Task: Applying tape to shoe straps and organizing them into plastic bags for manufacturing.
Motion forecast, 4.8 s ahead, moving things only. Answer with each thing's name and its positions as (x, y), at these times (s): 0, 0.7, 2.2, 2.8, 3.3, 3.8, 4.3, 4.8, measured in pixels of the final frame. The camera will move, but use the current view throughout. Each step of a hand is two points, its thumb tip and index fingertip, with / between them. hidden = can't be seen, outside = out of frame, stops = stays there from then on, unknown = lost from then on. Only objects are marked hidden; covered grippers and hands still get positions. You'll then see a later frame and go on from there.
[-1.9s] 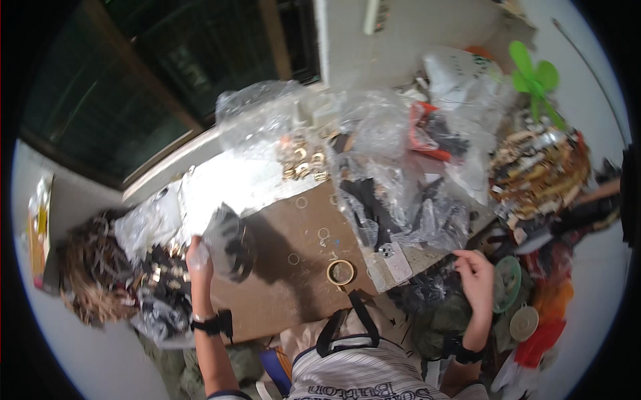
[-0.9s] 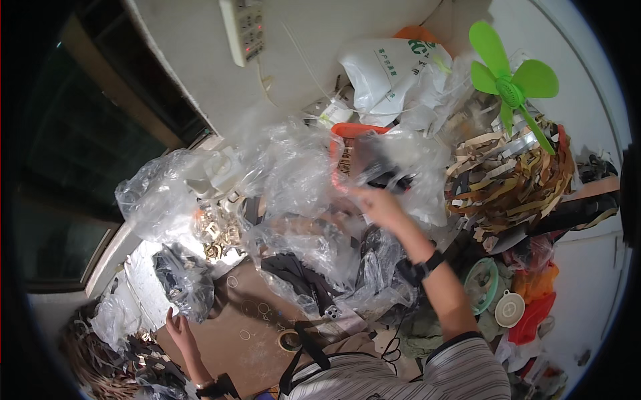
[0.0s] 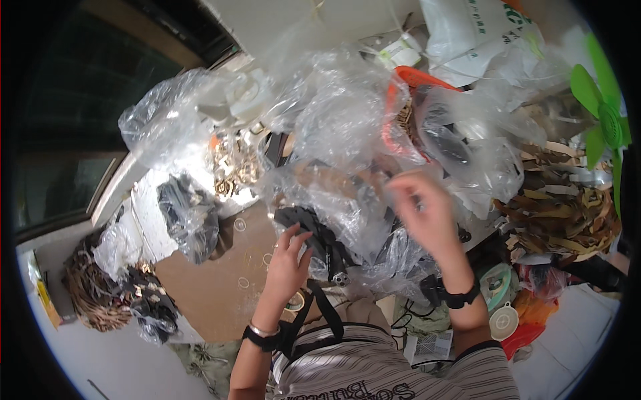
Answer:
loose bunch of dark gray straps: (319, 238) (319, 238) (314, 235) (363, 213) (367, 220) (344, 255) (330, 209) (341, 220)
clear bag of tan pieces: (330, 200) (336, 199) (347, 209) (272, 246) (271, 241) (325, 211) (333, 231) (344, 195)
large clear bag of gray buckled straps: (399, 255) (399, 255) (399, 255) hidden hidden hidden hidden (416, 248)
left hand: (310, 252)/(310, 234) (287, 242)/(279, 224) (292, 257)/(273, 251) (230, 255)/(238, 259) (241, 257)/(239, 242) (295, 204)/(292, 165) (308, 245)/(279, 217) (394, 308)/(408, 296)
right hand: (400, 204)/(395, 188) (338, 239)/(329, 231) (315, 225)/(325, 199) (368, 206)/(357, 165) (364, 215)/(351, 175) (341, 264)/(315, 251) (328, 211)/(308, 171) (414, 264)/(410, 239)

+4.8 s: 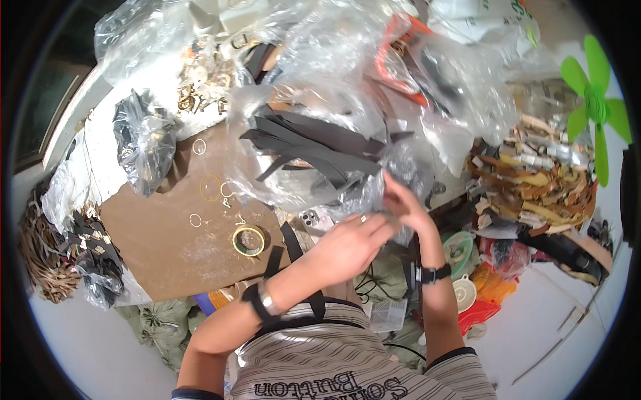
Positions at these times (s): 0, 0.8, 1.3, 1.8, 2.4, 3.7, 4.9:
large clear bag of gray buckled straps: (393, 185) (398, 202) (405, 203) (400, 204) (390, 214) (335, 184) (337, 184)
clear bag of brown, tan and black straps: (290, 48) (290, 48) (290, 48) (290, 48) (290, 48) (290, 48) (278, 54)
left hand: (377, 243)/(393, 228) (356, 230)/(347, 186) (319, 221)/(287, 171) (295, 223)/(262, 178) (311, 245)/(281, 203) (305, 222)/(306, 216) (252, 126)/(245, 90)
right hand: (387, 205)/(383, 178) (506, 245)/(509, 215) (495, 254)/(505, 226) (482, 252)/(498, 218) (475, 257)/(495, 223) (400, 149)/(393, 153) (301, 55)/(270, 43)

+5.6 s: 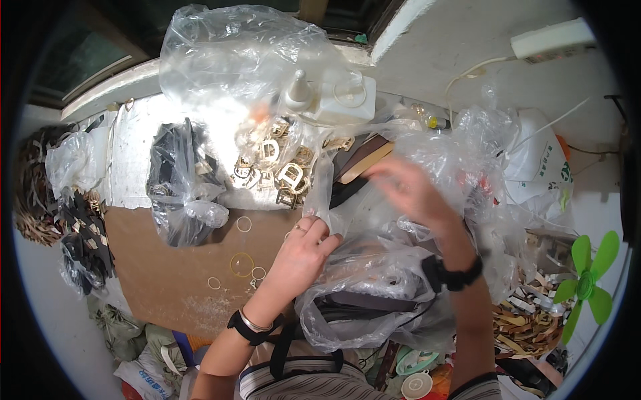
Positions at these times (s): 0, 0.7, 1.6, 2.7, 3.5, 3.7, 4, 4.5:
clear bag of brown, tan and black straps: (363, 175) (307, 256) (169, 297) (150, 317) (146, 313) stops
rubber-banded bundle of black straps: (349, 190) (336, 246) (202, 294) (183, 335) (142, 321) (143, 324) (140, 325) (144, 328)
left hand: (324, 249)/(339, 239) (202, 361)/(212, 364) (163, 354)/(160, 347) (177, 357)/(155, 333) (128, 362)/(134, 333) (131, 366)/(138, 337) (136, 366)/(130, 333) (142, 369)/(134, 340)
right hand: (379, 183)/(374, 175) (423, 216)/(424, 178) (194, 288)/(181, 263) (182, 359)/(160, 348) (132, 354)/(121, 326) (127, 357)/(117, 337) (126, 362)/(117, 347) (128, 365)/(120, 349)

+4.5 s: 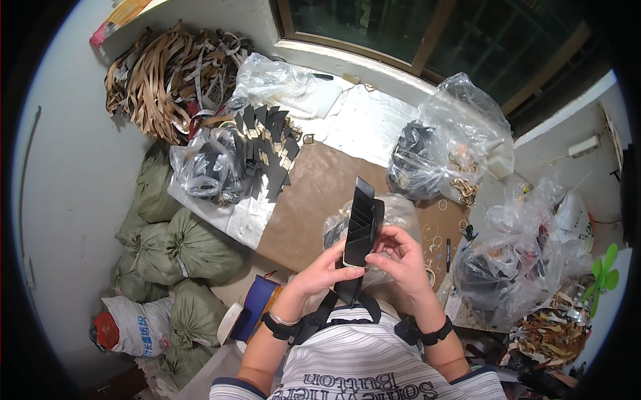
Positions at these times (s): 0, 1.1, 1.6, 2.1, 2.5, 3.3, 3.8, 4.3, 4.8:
rubber-banded bundle of black straps: (358, 242) (360, 245) (365, 241) (359, 249) (360, 256) (355, 275) (360, 276) (364, 278) (361, 266)
left hand: (362, 273)/(368, 241) (367, 269)/(368, 239) (372, 274)/(363, 243) (367, 279)/(362, 246) (362, 259)/(369, 249) (354, 238)/(377, 253) (356, 246)/(374, 251) (358, 247)/(367, 248) (366, 261)/(353, 233)
right hand: (368, 258)/(375, 235) (376, 257)/(382, 241) (374, 266)/(383, 244) (373, 273)/(379, 254) (370, 256)/(373, 247) (371, 239)/(374, 234) (377, 229)/(372, 234) (370, 235)/(358, 236) (376, 231)/(365, 225)

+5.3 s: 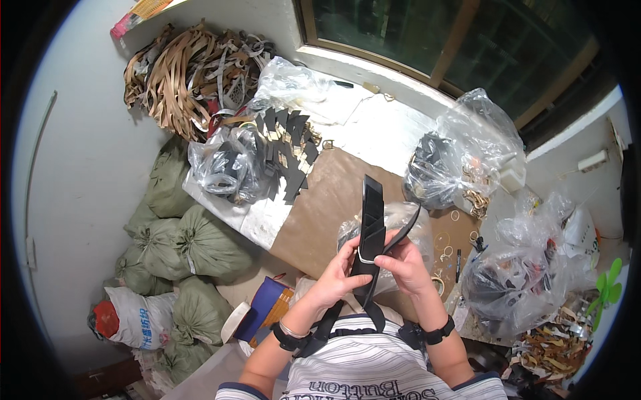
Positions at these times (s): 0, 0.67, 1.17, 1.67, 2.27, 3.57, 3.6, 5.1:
rubber-banded bundle of black straps: (370, 240) (340, 191) (317, 169) (336, 194) (350, 215) (365, 189) stops
knotted clear bags of black buckled straps: (229, 165) (229, 165) (229, 165) (229, 165) (229, 165) (226, 171) (226, 171) (222, 183)
left hand: (373, 280)/(365, 234) (328, 227)/(328, 191) (318, 204)/(311, 178) (249, 141)/(255, 161) (207, 221)/(218, 222) (271, 159)/(265, 150) (267, 158)/(262, 151) (287, 163)/(275, 166)
right hand: (377, 262)/(383, 244) (344, 216)/(340, 201) (319, 176)/(317, 173) (355, 183)/(339, 189) (379, 192)/(357, 192) (372, 179)/(373, 180) (373, 181)/(374, 181) (296, 170)/(307, 167)

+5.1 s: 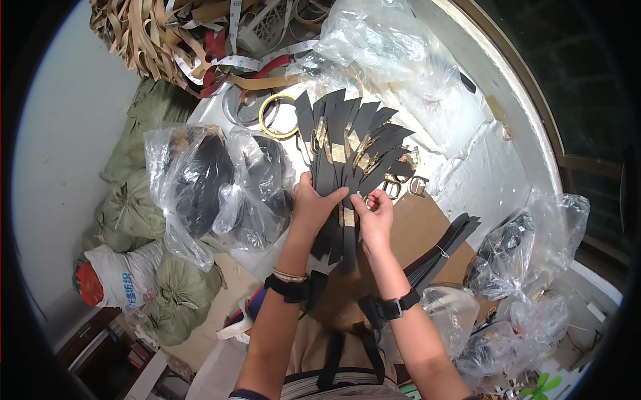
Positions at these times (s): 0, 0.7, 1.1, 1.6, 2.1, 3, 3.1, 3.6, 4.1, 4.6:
pile of black straps with taped gold buckles: (348, 165) (350, 204) (354, 251) (354, 239) (352, 242) (339, 234) stops
single black strap with taped gold buckle: hidden hidden hidden (370, 284) (354, 289) (354, 298) (353, 299) (348, 299) (340, 309) (376, 293)
single black strap with taped gold buckle: hidden hidden hidden (381, 272) (369, 280) (372, 294) (370, 295) (349, 313) (370, 306) (374, 299)
left hand: (345, 190)/(319, 176) (344, 213)/(334, 197) (355, 266)/(343, 248) (334, 270)/(333, 257) (317, 265)/(319, 253) (340, 304)/(336, 296) (350, 307)/(344, 298) (344, 311)/(339, 307) (336, 307)/(333, 302) (341, 285)/(342, 279)
right hand: (352, 197)/(368, 192) (362, 214)/(365, 210) (372, 265)/(374, 260) (386, 269)/(390, 266) (372, 279)/(374, 276) (378, 293)/(379, 289) (374, 294)/(376, 290) (357, 301)/(354, 293) (372, 303)/(372, 292) (379, 288)/(378, 279)

